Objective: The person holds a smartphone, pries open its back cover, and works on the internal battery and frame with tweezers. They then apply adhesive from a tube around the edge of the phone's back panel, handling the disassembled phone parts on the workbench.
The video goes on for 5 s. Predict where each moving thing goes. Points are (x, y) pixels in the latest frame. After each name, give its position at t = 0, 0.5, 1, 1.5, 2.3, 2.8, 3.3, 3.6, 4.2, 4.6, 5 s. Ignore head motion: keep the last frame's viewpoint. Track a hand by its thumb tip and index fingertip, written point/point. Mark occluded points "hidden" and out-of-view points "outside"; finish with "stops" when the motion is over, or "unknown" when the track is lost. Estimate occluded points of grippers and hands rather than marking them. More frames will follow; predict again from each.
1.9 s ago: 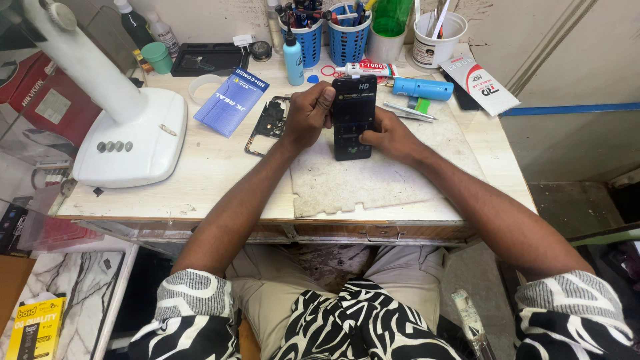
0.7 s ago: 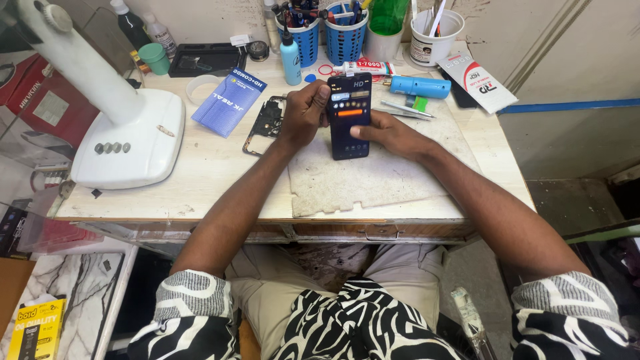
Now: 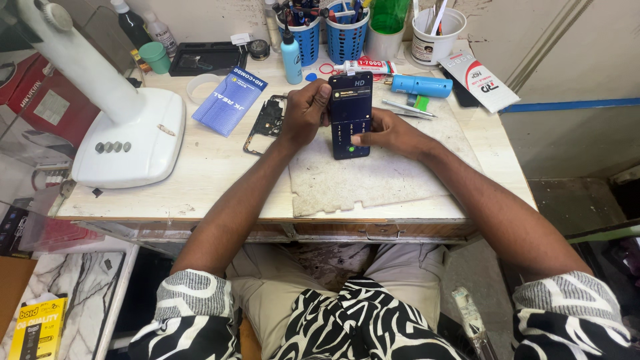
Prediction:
smartphone with back cover removed: (351, 116) (352, 116) (352, 116) (352, 116) (350, 112) (354, 121) (359, 124) (360, 124) (364, 128) stops
left hand: (327, 84)/(330, 105) (327, 84)/(331, 105) (328, 86)/(332, 104) (337, 93)/(337, 96) (331, 88)/(355, 83) (336, 98)/(362, 87) (347, 104)/(369, 84) (349, 102)/(368, 91) (361, 112)/(378, 92) stops
right hand: (355, 141)/(346, 122) (355, 161)/(348, 109) (353, 158)/(349, 108) (361, 125)/(360, 108) (343, 138)/(355, 116) (366, 106)/(373, 100) (382, 104)/(383, 101) (368, 115)/(366, 121) (379, 116)/(379, 124) (385, 122)/(380, 123) (380, 115)/(376, 119)

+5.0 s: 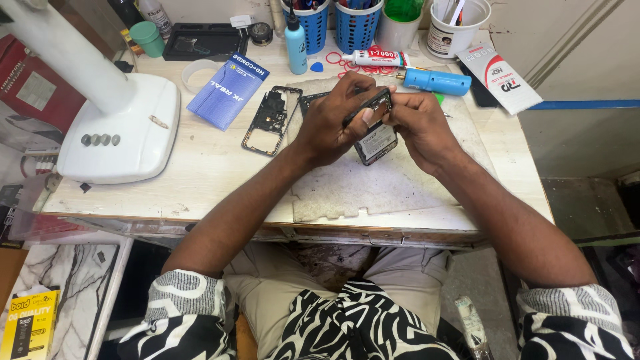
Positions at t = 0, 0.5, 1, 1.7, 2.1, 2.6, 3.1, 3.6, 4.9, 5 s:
smartphone with back cover removed: (372, 126) (375, 129) (367, 119) (363, 117) (360, 117) (359, 118) (359, 117) (360, 118) (345, 98) (345, 94)
left hand: (369, 111)/(385, 87) (376, 115)/(393, 87) (357, 91)/(373, 76) (358, 94)/(365, 98) (354, 96)/(360, 97) (354, 93)/(360, 97) (354, 96)/(361, 97) (353, 97)/(368, 84) (318, 60)/(339, 50) (322, 66)/(341, 49)
right hand: (389, 112)/(385, 117) (406, 115)/(390, 109) (390, 107)/(390, 108) (372, 128)/(362, 116) (370, 130)/(358, 117) (366, 130)/(357, 116) (371, 129)/(358, 117) (365, 133)/(357, 117) (386, 117)/(376, 97) (387, 113)/(375, 95)

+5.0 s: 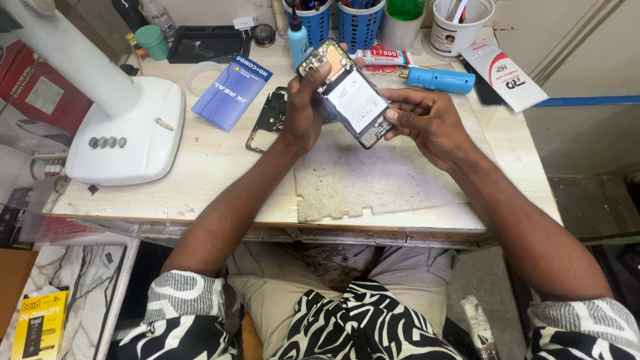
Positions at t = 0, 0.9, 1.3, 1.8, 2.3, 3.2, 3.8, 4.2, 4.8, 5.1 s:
smartphone with back cover removed: (348, 94) (335, 102) (339, 105) (338, 104) (338, 106) (327, 97) stops
left hand: (325, 67)/(343, 49) (338, 89)/(342, 61) (339, 91)/(349, 78) (341, 90)/(345, 65) (340, 92)/(347, 78) (323, 85)/(340, 56) stops
right hand: (390, 112)/(379, 94) (373, 132)/(377, 123) (370, 132)/(374, 128) (370, 134)/(375, 131) (366, 135)/(370, 132) (382, 129)/(377, 121) (382, 139)/(377, 126) stops

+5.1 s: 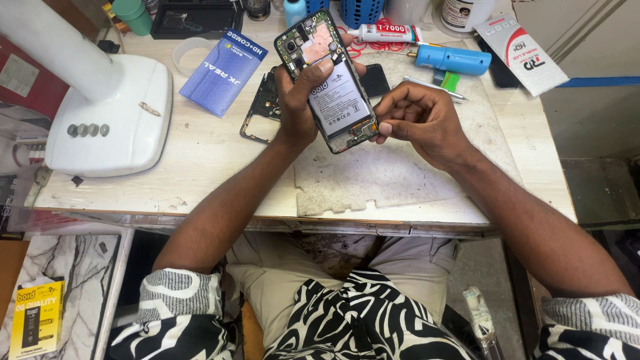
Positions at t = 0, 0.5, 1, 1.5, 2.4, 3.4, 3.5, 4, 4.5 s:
smartphone with back cover removed: (327, 83) (328, 83) (339, 92) (334, 85) (347, 104) stops
left hand: (324, 67)/(344, 38) (327, 70)/(344, 41) (342, 80)/(351, 50) (333, 71)/(346, 45) (352, 84)/(358, 90) stops
right hand: (386, 125)/(382, 111) (383, 126)/(376, 101) (369, 134)/(368, 125) (380, 122)/(370, 112) (367, 146)/(370, 136) (369, 148)/(372, 139) stops

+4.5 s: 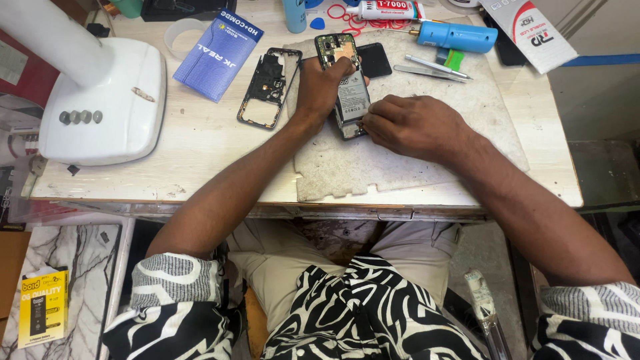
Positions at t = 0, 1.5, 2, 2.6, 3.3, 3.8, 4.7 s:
smartphone with back cover removed: (345, 86) (345, 86) (345, 86) (343, 85) (343, 85) (344, 83) (335, 76)
left hand: (349, 63)/(356, 70) (348, 62)/(355, 68) (350, 64)/(356, 69) (346, 63)/(352, 69) (346, 62)/(352, 69) (343, 59)/(355, 61) (333, 54)/(345, 58)
right hand: (373, 132)/(372, 118) (375, 125)/(377, 113) (371, 127)/(376, 117) (373, 122)/(373, 109) (376, 124)/(375, 113) (380, 112)/(380, 104) (375, 114)/(378, 108)

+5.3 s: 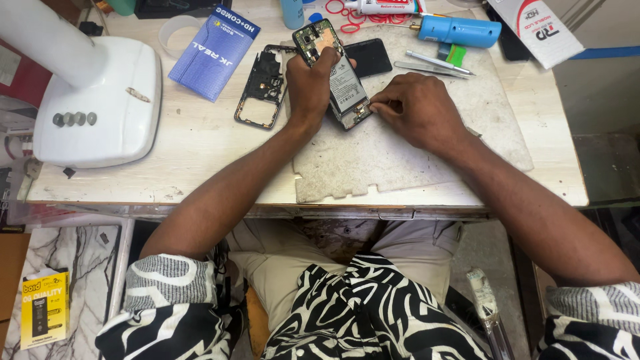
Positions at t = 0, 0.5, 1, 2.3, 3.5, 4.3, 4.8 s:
smartphone with back cover removed: (335, 74) (335, 76) (335, 75) (335, 75) (332, 71) (327, 63) (327, 66)
left hand: (332, 52)/(344, 60) (332, 51)/(345, 59) (332, 51)/(345, 58) (334, 52)/(343, 58) (327, 46)/(339, 52) (319, 40)/(341, 23) (319, 43)/(348, 26)
right hand: (374, 111)/(378, 105) (372, 115)/(379, 111) (372, 114)/(379, 109) (378, 115)/(376, 102) (382, 101)/(381, 95) (389, 83)/(383, 86) (453, 90)/(450, 81)

